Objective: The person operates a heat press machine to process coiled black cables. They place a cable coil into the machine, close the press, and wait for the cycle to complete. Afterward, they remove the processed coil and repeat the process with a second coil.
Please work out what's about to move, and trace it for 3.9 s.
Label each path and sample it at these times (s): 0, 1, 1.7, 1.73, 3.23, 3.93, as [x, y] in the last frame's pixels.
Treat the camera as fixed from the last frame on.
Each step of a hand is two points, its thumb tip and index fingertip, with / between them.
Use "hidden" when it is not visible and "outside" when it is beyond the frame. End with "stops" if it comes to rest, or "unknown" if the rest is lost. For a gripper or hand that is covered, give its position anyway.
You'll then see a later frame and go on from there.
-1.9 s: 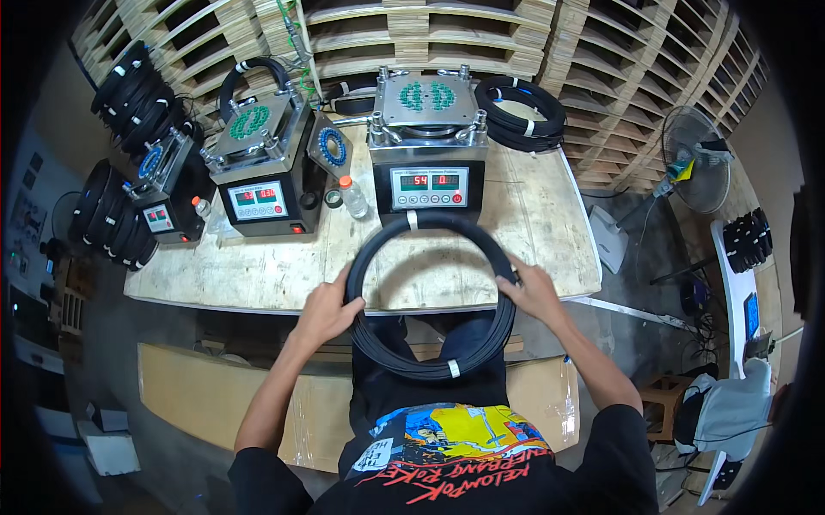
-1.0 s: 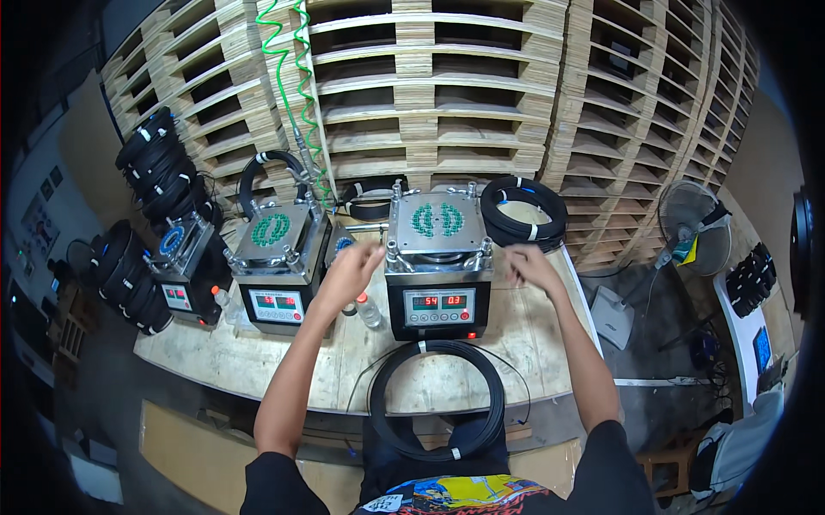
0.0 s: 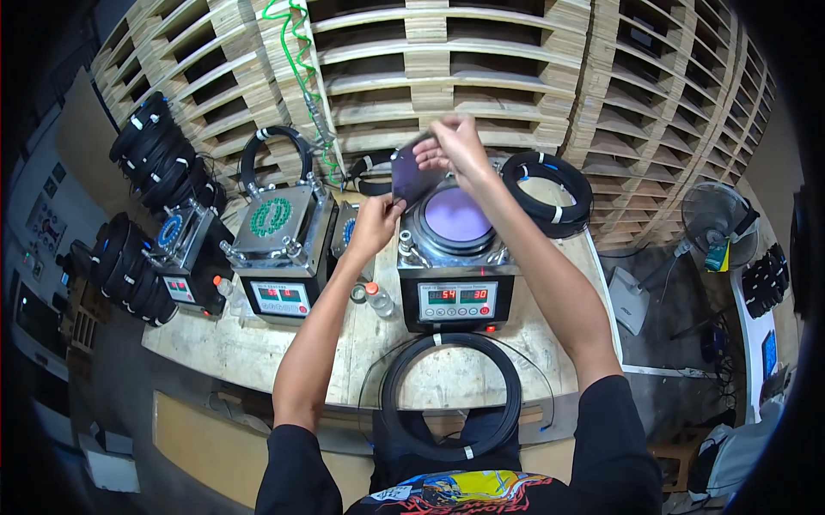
metal air gun on green hose: [322, 135] [304, 136] [369, 166] [382, 176] [521, 176] [444, 204]
left hand: [403, 203]/[395, 210] [315, 122]/[312, 108] [371, 112]/[387, 112] [383, 120]/[399, 118] [402, 209]/[384, 188] [396, 211]/[374, 191]
right hand: [431, 120]/[437, 123] [519, 199]/[510, 177] [450, 189]/[449, 165] [442, 189]/[440, 166] [508, 177]/[490, 166] [440, 196]/[422, 177]

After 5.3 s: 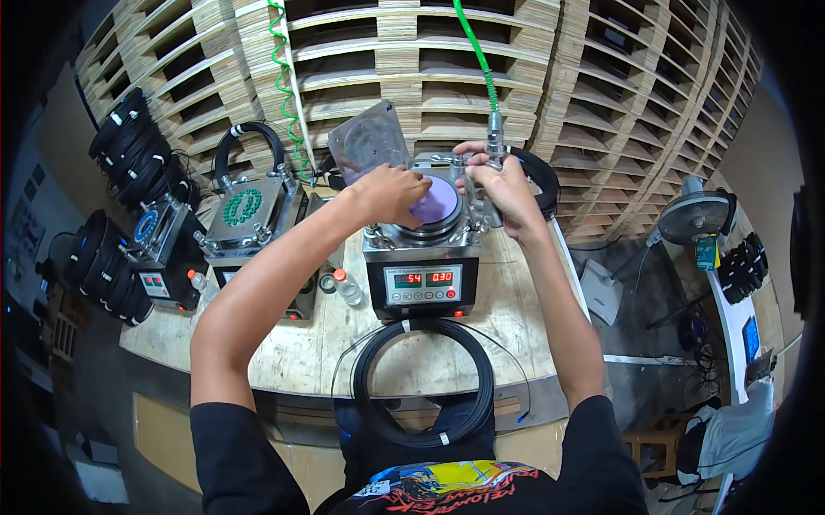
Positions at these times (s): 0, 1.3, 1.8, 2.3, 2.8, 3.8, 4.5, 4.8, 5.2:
metal air gun on green hose: [489, 174] [464, 148] [461, 151] [518, 163] [365, 143] [251, 141] [253, 122] stops
purple polishing disc: [433, 201] [362, 156] [412, 168] [427, 197] [419, 200] stops
clear bottle with orange cap: [348, 287] [348, 287] [348, 287] [348, 287] [348, 287] [348, 287] [337, 264] [348, 172] [450, 161]
left hand: [415, 222]/[418, 193] [376, 184]/[388, 155] [390, 197]/[409, 168] [417, 222]/[431, 205] [410, 160]/[430, 136] [284, 108]/[278, 97] [349, 272]/[333, 254] [369, 193]/[345, 168] [368, 177]/[361, 159]
right hand: [470, 172]/[461, 159] [456, 160]/[440, 145] [459, 152]/[451, 136] [503, 155]/[499, 134] [421, 177]/[409, 174] [460, 171]/[448, 163] [457, 175]/[446, 167] [417, 195]/[410, 164] [466, 187]/[457, 149]

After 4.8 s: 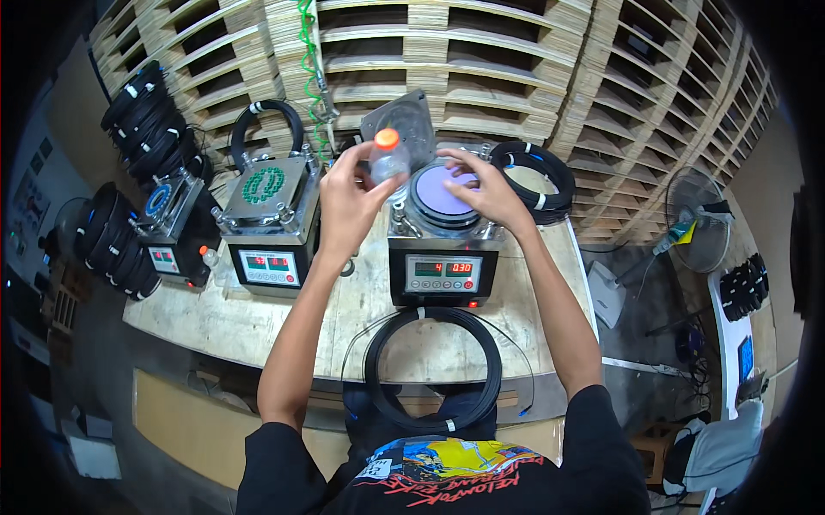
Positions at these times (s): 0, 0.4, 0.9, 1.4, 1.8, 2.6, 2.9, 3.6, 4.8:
square metal plate with green connector holders: [402, 126] [402, 126] [402, 126] [402, 126] [402, 126] [402, 126] [402, 126] [401, 136] [448, 176]
clear bottle with orange cap: [389, 158] [484, 156] [460, 186] [478, 161] [450, 183] [356, 199] [354, 267] [362, 281] [362, 281]
left hand: [403, 180]/[380, 153] [401, 164]/[395, 145] [398, 176]/[394, 153] [398, 185]/[396, 155] [397, 184]/[394, 156] [370, 206]/[346, 188] [367, 269]/[342, 253] [393, 167]/[391, 163] [410, 171]/[405, 158]
right hand: [448, 186]/[443, 155] [494, 182]/[490, 144] [459, 180]/[456, 173] [471, 153]/[472, 151] [455, 173]/[445, 166] [462, 176]/[463, 153] [493, 177]/[483, 160] [473, 177]/[466, 154] [481, 174]/[484, 161]

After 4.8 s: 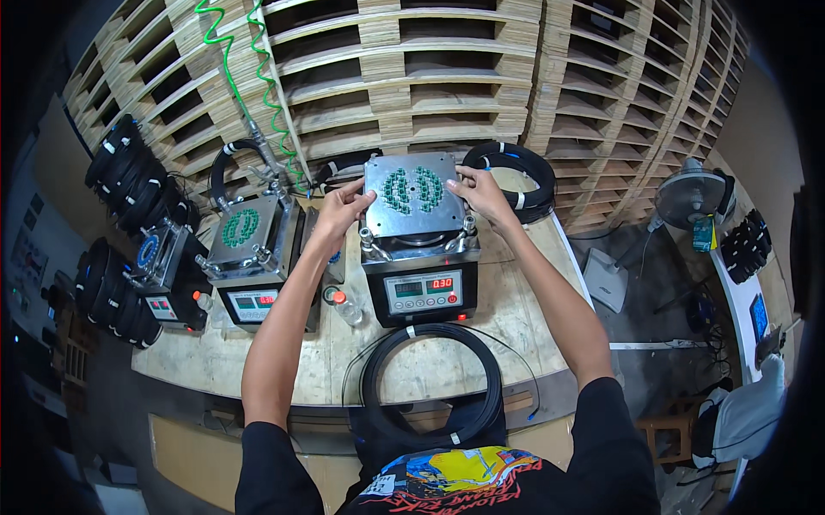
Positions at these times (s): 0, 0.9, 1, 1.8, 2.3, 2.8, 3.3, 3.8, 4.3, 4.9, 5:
coiled black cable with white tape: [432, 385] [432, 385] [432, 385] [432, 385] [432, 385] [432, 385] [430, 385] [381, 395] [226, 306] [233, 278] [236, 279]
left hand: [375, 194]/[371, 181] [369, 219]/[356, 193] [377, 242]/[360, 199] [393, 165]/[391, 145] [339, 240]/[340, 227] [360, 347]/[365, 339] [383, 363]/[365, 348] [329, 379]/[313, 364] [191, 292]/[183, 263] [208, 272]/[209, 245] [209, 271]/[210, 244]
right hand: [448, 184]/[450, 171] [462, 195]/[461, 177] [463, 217]/[464, 185] [434, 157]/[433, 148] [496, 215]/[489, 205] [478, 331]/[479, 324] [469, 344]/[475, 323] [415, 336]/[415, 311] [263, 235]/[276, 223] [276, 234]/[283, 220] [275, 233]/[284, 220]

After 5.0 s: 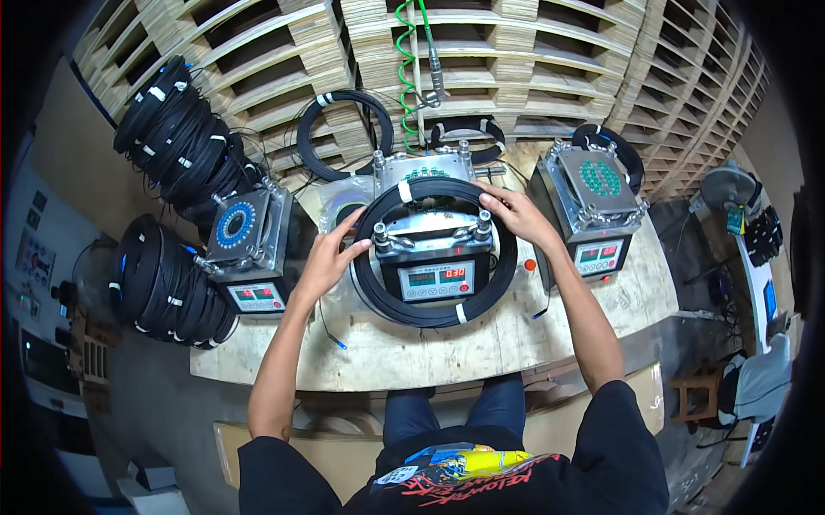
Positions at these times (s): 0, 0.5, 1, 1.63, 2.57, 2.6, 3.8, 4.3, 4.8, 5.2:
left hand: [368, 244]/[362, 210] [372, 312]/[384, 313] [449, 313]/[459, 314] [389, 318]/[391, 310] [374, 162]/[379, 166] [370, 164]/[373, 168] [394, 158]/[388, 156] [397, 160]/[391, 158] [403, 159]/[398, 154] [404, 162]/[400, 158]
right hand: [484, 199]/[476, 184] [535, 272]/[527, 282] [463, 308]/[460, 308] [526, 290]/[523, 285] [460, 141]/[461, 136] [455, 144]/[458, 139] [436, 161]/[432, 158] [435, 164]/[432, 160] [442, 168]/[435, 162] [441, 172]/[437, 159]

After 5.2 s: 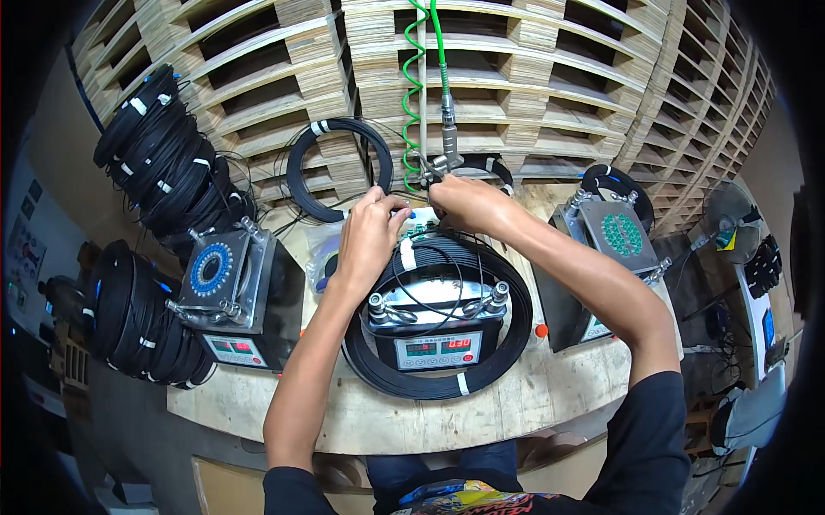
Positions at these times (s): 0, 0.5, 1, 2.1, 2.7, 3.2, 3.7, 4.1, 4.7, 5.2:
left hand: [406, 212]/[402, 207] [415, 216]/[409, 210] [416, 212]/[417, 210] [439, 199]/[436, 207] [445, 200]/[435, 205] [450, 194]/[438, 202] [410, 192]/[401, 198] [367, 184]/[372, 196] [364, 184]/[348, 174] [367, 283]/[369, 272]
right hand: [448, 224]/[444, 209] [451, 218]/[441, 212] [453, 216]/[447, 210] [476, 179]/[476, 188] [471, 179]/[472, 182] [482, 182]/[476, 178] [512, 245]/[505, 229] [515, 255]/[508, 237] stops

